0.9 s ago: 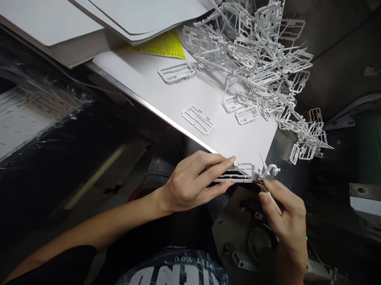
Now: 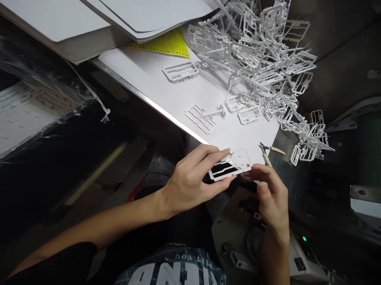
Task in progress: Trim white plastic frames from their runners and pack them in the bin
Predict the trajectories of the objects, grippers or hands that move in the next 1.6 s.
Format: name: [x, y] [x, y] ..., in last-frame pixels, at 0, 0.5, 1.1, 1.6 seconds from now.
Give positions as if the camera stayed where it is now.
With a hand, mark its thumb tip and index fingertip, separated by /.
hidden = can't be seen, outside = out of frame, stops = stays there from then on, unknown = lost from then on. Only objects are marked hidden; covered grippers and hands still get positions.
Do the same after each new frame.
white plastic frame: [230, 165] [231, 167] [239, 187] [237, 189]
left hand: [229, 170]/[230, 152] [230, 171]/[233, 154] [242, 196]/[235, 209] [242, 200]/[229, 222]
right hand: [253, 177]/[251, 166] [258, 169]/[243, 176] [253, 171]/[248, 182] [249, 172]/[245, 184]

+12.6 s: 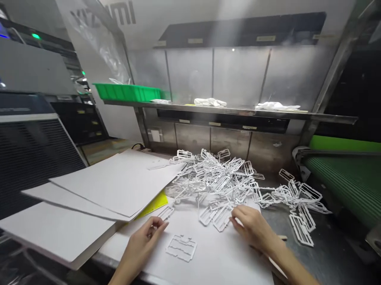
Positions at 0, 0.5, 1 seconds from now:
right hand: [234, 220]/[235, 228] [239, 225]/[230, 220] [238, 226]/[229, 221]

